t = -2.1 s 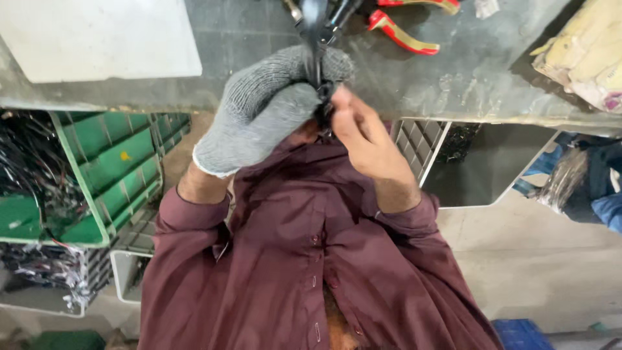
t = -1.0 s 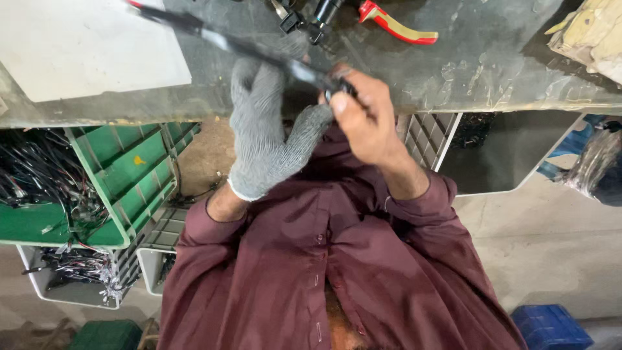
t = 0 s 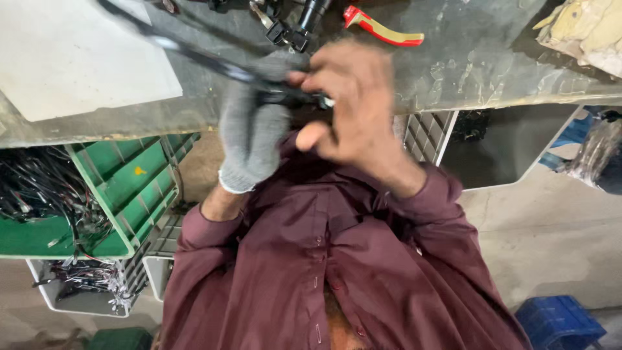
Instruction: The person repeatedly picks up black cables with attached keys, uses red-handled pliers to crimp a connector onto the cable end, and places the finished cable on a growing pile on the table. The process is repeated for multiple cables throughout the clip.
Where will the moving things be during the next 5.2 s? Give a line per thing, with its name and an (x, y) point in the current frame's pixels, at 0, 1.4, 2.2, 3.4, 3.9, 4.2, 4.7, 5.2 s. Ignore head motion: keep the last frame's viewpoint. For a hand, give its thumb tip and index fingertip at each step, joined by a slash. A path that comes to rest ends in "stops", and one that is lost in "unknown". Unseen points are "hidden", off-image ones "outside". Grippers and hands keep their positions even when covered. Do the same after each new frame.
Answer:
red and yellow handled pliers: (362, 17) (341, 104) (337, 105) (361, 44) stops
black cable with key switch: (248, 78) (314, 106) (313, 86) hidden hidden hidden hidden hidden
black cable with key switch: hidden hidden hidden hidden hidden hidden (339, 74) (436, 109)
left hand: (281, 109)/(281, 73) (305, 164)/(285, 83) (284, 130)/(273, 88) (196, 40)/outside unknown
right hand: (303, 122)/(333, 63) (309, 104)/(342, 90) (337, 104)/(346, 94) unknown

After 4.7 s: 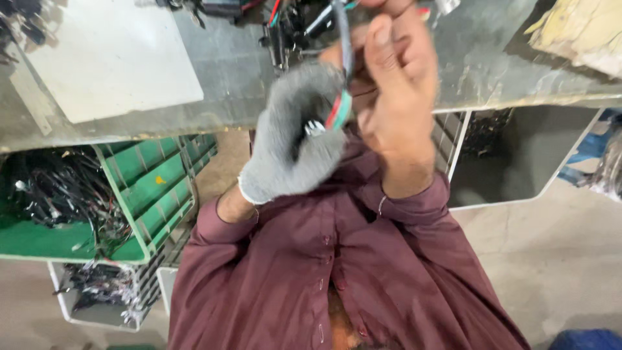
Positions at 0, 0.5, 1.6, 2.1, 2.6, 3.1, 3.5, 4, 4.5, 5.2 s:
black cable with key switch: (344, 73) (429, 92) (364, 95) (368, 83) (305, 62) (262, 130) (254, 112) (272, 89) (305, 76) (310, 82)
left hand: (330, 133)/(319, 83) (308, 135)/(312, 77) (353, 119)/(358, 89) (346, 114)/(351, 111) (291, 88)/(317, 101) (307, 120)/(303, 101) (309, 100)/(303, 81) (322, 107)/(303, 72) (336, 120)/(333, 72) (325, 116)/(330, 90)
right hand: (380, 42)/(362, 18) (404, 106)/(423, 41) (346, 93)/(338, 78) outside outside (328, 96)/(334, 61) (328, 98)/(332, 62) (327, 108)/(320, 77) (338, 114)/(336, 118) (344, 118)/(349, 87)

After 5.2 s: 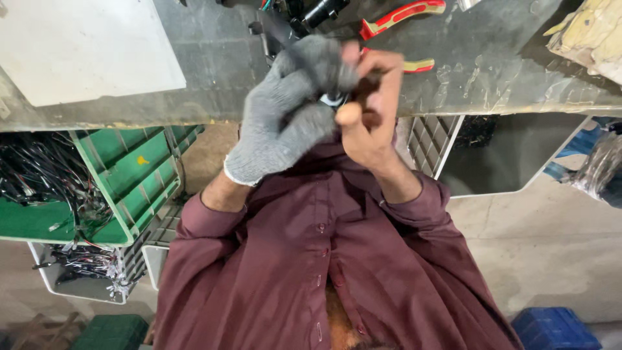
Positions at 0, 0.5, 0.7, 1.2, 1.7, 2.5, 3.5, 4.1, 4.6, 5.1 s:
red and yellow handled pliers: (373, 37) (378, 53) (422, 83) (357, 95) (354, 98) (355, 106) (373, 49) (411, 47) stops
black cable with key switch: (309, 70) (330, 66) (342, 72) (340, 81) (344, 78) (339, 74) hidden hidden hidden hidden
black cable with key switch: hidden hidden hidden hidden hidden hidden hidden (383, 67) (287, 155) (378, 101)
left hand: (324, 112)/(332, 83) (304, 113)/(308, 98) (312, 128)/(323, 101) (293, 122)/(290, 57) (324, 117)/(303, 69) (307, 106)/(303, 72) unknown
right hand: (344, 111)/(350, 74) (356, 82)/(387, 36) (370, 86)/(370, 77) (335, 71)/(354, 62) (318, 83)/(346, 71) (345, 104)/(358, 94) (332, 70)/(384, 17) (381, 94)/(363, 52) (300, 185)/(298, 166) (380, 139)/(374, 103)

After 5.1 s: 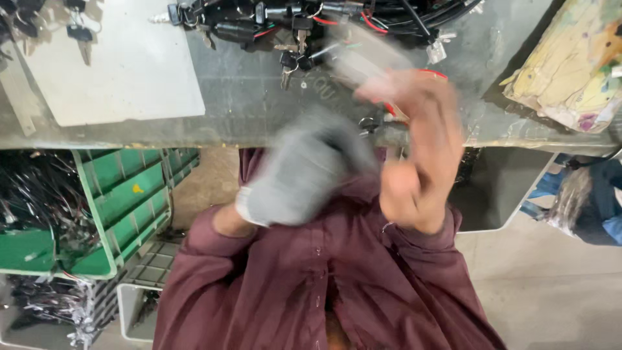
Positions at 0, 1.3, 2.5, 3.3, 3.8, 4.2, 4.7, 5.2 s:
red and yellow handled pliers: (391, 105) (391, 105) (391, 105) (391, 105) (382, 100) (362, 123) (346, 135) (340, 137)
black cable with key switch: (369, 131) (265, 125) (272, 113) (308, 106) (328, 111) (358, 127) (341, 122) (329, 119)
left hand: (342, 169)/(347, 149) (325, 139)/(299, 106) (323, 141)/(317, 126) (330, 150)/(337, 131) (310, 144)/(319, 123) (318, 151)/(329, 112) (308, 157)/(312, 109) (323, 155)/(301, 101)
right hand: (372, 158)/(367, 131) (334, 138)/(333, 112) (333, 145)/(320, 139) (336, 157)/(336, 127) (366, 121)/(401, 88) (334, 133)/(345, 112) (321, 128)/(346, 119) (321, 134)/(337, 119)

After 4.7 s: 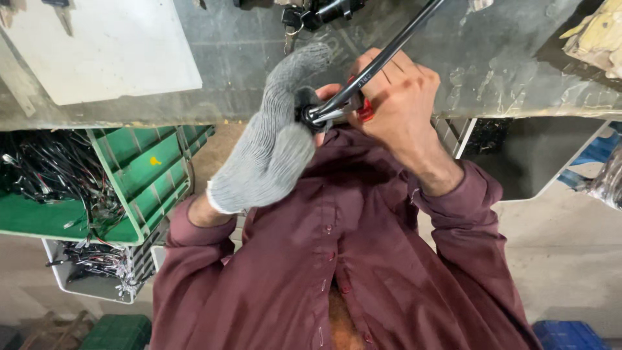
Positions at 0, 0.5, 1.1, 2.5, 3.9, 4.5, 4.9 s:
red and yellow handled pliers: (358, 105) (353, 109) (358, 122) (384, 57) stops
black cable with key switch: (352, 89) (339, 85) (360, 91) hidden hidden hidden hidden
black cable with key switch: hidden hidden hidden hidden (344, 139) (305, 45) (248, 107)
left hand: (314, 131)/(318, 74) (333, 128)/(305, 65) (321, 133)/(314, 82) (247, 32)/outside (332, 143)/(334, 126) (295, 89)/(322, 74) (305, 100)/(295, 81)
right hand: (332, 94)/(361, 84) (332, 102)/(349, 84) (336, 119)/(357, 97) unknown

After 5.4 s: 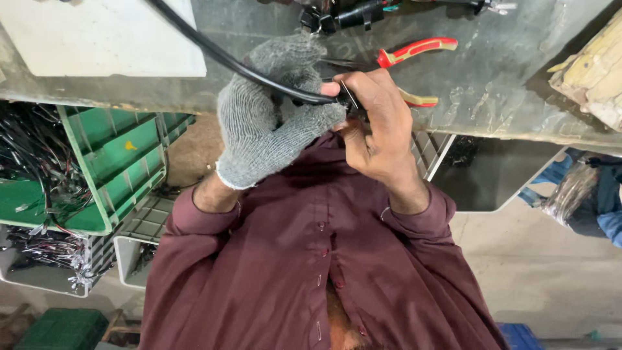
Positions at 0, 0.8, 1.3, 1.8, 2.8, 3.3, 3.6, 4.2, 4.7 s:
red and yellow handled pliers: (391, 66) (391, 66) (391, 66) (392, 73) (358, 111) (363, 118) (358, 121) (351, 116) (376, 68)
black cable with key switch: (267, 82) (306, 76) (325, 70) (334, 71) (352, 87) (361, 89) (360, 88) (385, 124) hidden
left hand: (337, 109)/(309, 68) (345, 127)/(359, 94) (339, 114)/(348, 90) (305, 103)/(318, 81) (334, 134)/(325, 77) (308, 125)/(323, 87) (318, 123)/(322, 87) (331, 161)/(340, 98) outside
right hand: (347, 118)/(345, 78) (347, 122)/(336, 103) (340, 130)/(342, 86) (367, 97)/(408, 58) (344, 106)/(351, 90) (352, 118)/(369, 104) (329, 121)/(360, 103) (327, 107)/(350, 96) (377, 43)/(401, 6)

